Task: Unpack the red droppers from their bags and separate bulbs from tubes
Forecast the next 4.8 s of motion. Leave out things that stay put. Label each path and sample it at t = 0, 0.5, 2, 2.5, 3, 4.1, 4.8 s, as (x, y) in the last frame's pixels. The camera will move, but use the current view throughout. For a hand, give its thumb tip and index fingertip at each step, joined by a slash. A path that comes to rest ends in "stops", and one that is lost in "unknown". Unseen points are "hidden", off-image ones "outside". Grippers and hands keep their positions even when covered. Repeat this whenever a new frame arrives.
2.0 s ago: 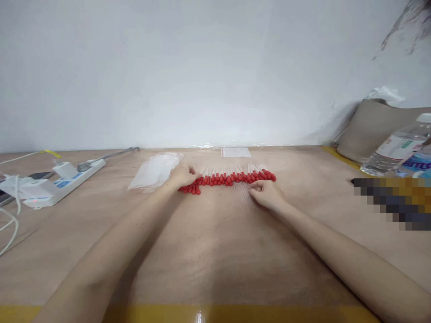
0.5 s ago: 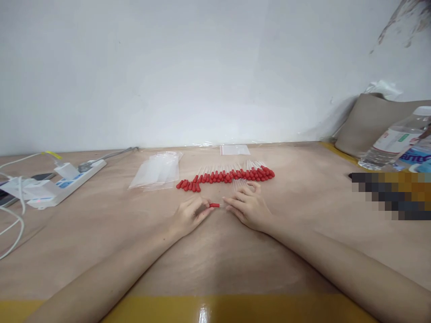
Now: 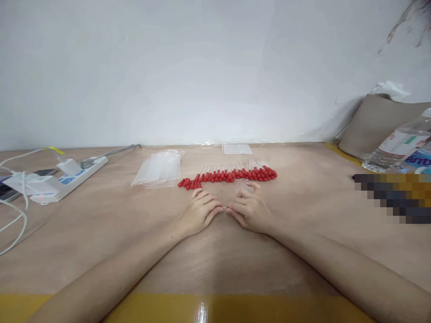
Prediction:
red dropper bulb: hidden hidden hidden hidden (209, 201) (220, 217) (182, 175)
clear dropper tube: hidden hidden hidden hidden (230, 201) (228, 217) (259, 183)
left hand: (221, 208)/(222, 208) (216, 212)/(215, 218) (196, 174)/(192, 175) (200, 168)/(197, 171) (214, 205)/(212, 202) (221, 217)/(222, 219) (182, 175)/(187, 171)
right hand: (229, 208)/(230, 210) (234, 215)/(230, 216) (257, 189)/(253, 190) (257, 186)/(253, 185) (246, 195)/(245, 183) (234, 216)/(232, 216) (266, 187)/(262, 182)

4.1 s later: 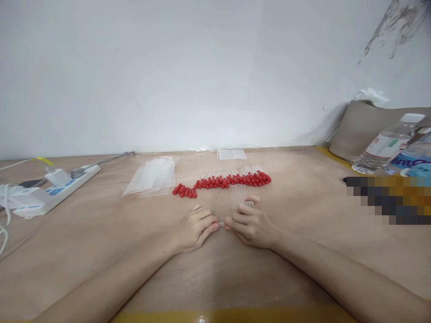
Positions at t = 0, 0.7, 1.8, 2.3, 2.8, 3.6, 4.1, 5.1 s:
red dropper bulb: (215, 225) (176, 183) hidden hidden hidden hidden hidden hidden
clear dropper tube: (223, 225) (254, 189) hidden hidden hidden hidden hidden hidden
red dropper bulb: hidden hidden hidden (199, 178) (210, 209) (215, 219) hidden hidden
clear dropper tube: hidden hidden hidden (209, 167) (223, 209) (223, 220) (231, 209) hidden
left hand: (216, 225)/(217, 228) (177, 183)/(181, 179) (199, 183)/(193, 185) (198, 182)/(194, 182) (207, 213)/(205, 209) (216, 218)/(216, 222) (198, 208)/(198, 217) (178, 177)/(175, 180)
right hand: (229, 225)/(227, 224) (260, 193)/(257, 188) (252, 190)/(251, 195) (256, 186)/(254, 188) (227, 213)/(222, 203) (228, 221)/(227, 221) (239, 212)/(231, 209) (233, 195)/(235, 202)

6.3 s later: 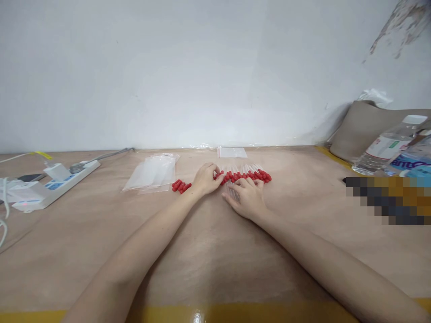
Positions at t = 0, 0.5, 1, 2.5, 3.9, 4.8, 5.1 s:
red dropper bulb: (220, 174) (207, 206) (208, 210) (171, 179) hidden hidden hidden
red dropper bulb: hidden hidden hidden hidden (210, 176) (204, 198) (207, 205)
clear dropper tube: hidden hidden hidden hidden hidden (220, 196) (221, 206)
left hand: (223, 175)/(220, 175) (202, 209)/(203, 205) (214, 219)/(216, 205) (175, 177)/(171, 176) (216, 180)/(213, 176) (197, 203)/(195, 193) (199, 208)/(198, 198)
right hand: (225, 194)/(229, 189) (231, 206)/(226, 196) (224, 211)/(221, 209) (226, 193)/(225, 195) (242, 198)/(241, 199) (233, 202)/(231, 185) (223, 206)/(218, 200)

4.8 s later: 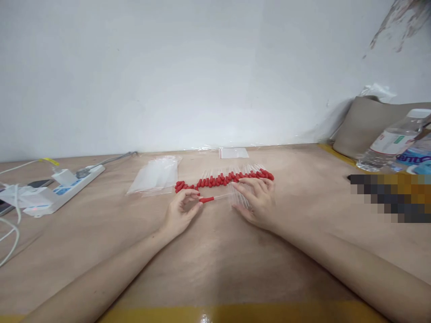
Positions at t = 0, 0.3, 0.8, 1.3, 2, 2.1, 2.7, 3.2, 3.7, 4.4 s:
red dropper bulb: (207, 199) (210, 206) (217, 212) (215, 216) (200, 202) (198, 199) (170, 178) (174, 185) hidden hidden
clear dropper tube: (223, 196) (224, 207) (224, 212) (222, 216) (228, 208) (231, 196) hidden hidden hidden hidden
left hand: (200, 204)/(198, 194) (202, 209)/(201, 199) (219, 213)/(221, 212) (217, 215)/(217, 219) (205, 208)/(205, 220) (196, 199)/(202, 205) (173, 180)/(173, 177) (175, 174)/(174, 174) (222, 183)/(216, 181) (207, 204)/(206, 201)
right hand: (236, 203)/(234, 185) (226, 207)/(221, 200) (226, 211)/(226, 213) (226, 217)/(228, 217) (240, 212)/(230, 213) (242, 201)/(235, 196) (226, 195)/(224, 199) (217, 206)/(226, 204) (238, 194)/(239, 198) (236, 204)/(237, 183)

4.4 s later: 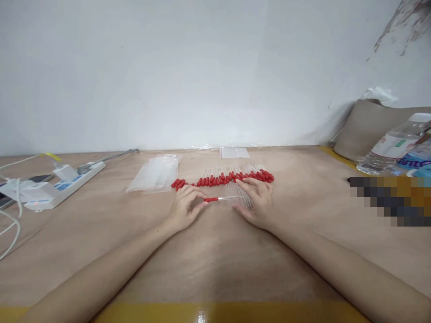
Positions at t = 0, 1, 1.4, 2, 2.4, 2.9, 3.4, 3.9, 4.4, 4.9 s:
red dropper bulb: (211, 199) (213, 215) (211, 218) (165, 170) (171, 182) stops
clear dropper tube: (230, 197) (222, 215) (222, 218) (227, 186) hidden hidden hidden hidden hidden hidden
red dropper bulb: hidden hidden hidden hidden hidden hidden (208, 178) (209, 205) (210, 209) (214, 215)
clear dropper tube: hidden hidden hidden hidden hidden hidden (212, 170) (225, 205) (222, 210) (222, 215)
left hand: (207, 202)/(207, 200) (220, 216)/(216, 220) (211, 215)/(205, 225) (172, 174)/(172, 171) (176, 177)/(173, 181) (200, 176)/(197, 177) (211, 172)/(206, 178) (206, 210)/(203, 210) (207, 212)/(209, 208) (216, 216)/(216, 216)
right hand: (236, 203)/(238, 182) (229, 215)/(229, 217) (236, 216)/(229, 218) (233, 189)/(229, 190) (224, 196)/(225, 201) (215, 205)/(224, 203) (236, 181)/(237, 184) (231, 213)/(227, 199) (228, 213)/(224, 210) (227, 217)/(228, 219)

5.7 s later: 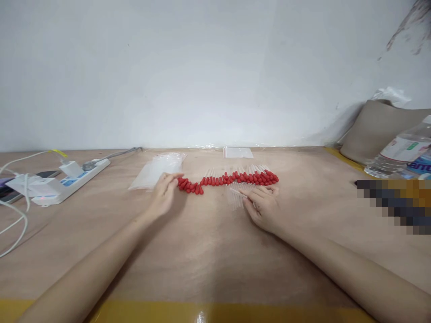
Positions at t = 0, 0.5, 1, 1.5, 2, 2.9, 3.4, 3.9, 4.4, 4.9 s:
red dropper bulb: (184, 182) (168, 167) (174, 179) hidden hidden hidden hidden hidden hidden hidden
red dropper bulb: hidden hidden hidden hidden hidden (217, 207) (219, 212) (217, 215) (191, 191) (169, 172)
clear dropper tube: hidden hidden hidden hidden hidden (230, 207) (227, 212) (226, 214) (236, 207) (238, 189)
left hand: (176, 179)/(183, 177) (178, 170)/(173, 169) (180, 170)/(175, 173) (221, 176)/(215, 177) (227, 171)/(223, 177) (212, 211)/(208, 211) (224, 216)/(224, 211) (220, 215)/(219, 216) (205, 212)/(204, 216) (173, 175)/(173, 167)
right hand: (247, 199)/(240, 193) (228, 193)/(226, 197) (216, 208)/(226, 202) (226, 200)/(232, 201) (245, 201)/(251, 209) (233, 209)/(230, 204) (233, 211)/(227, 210) (236, 215)/(229, 213) (249, 212)/(239, 212) (245, 192)/(240, 190)

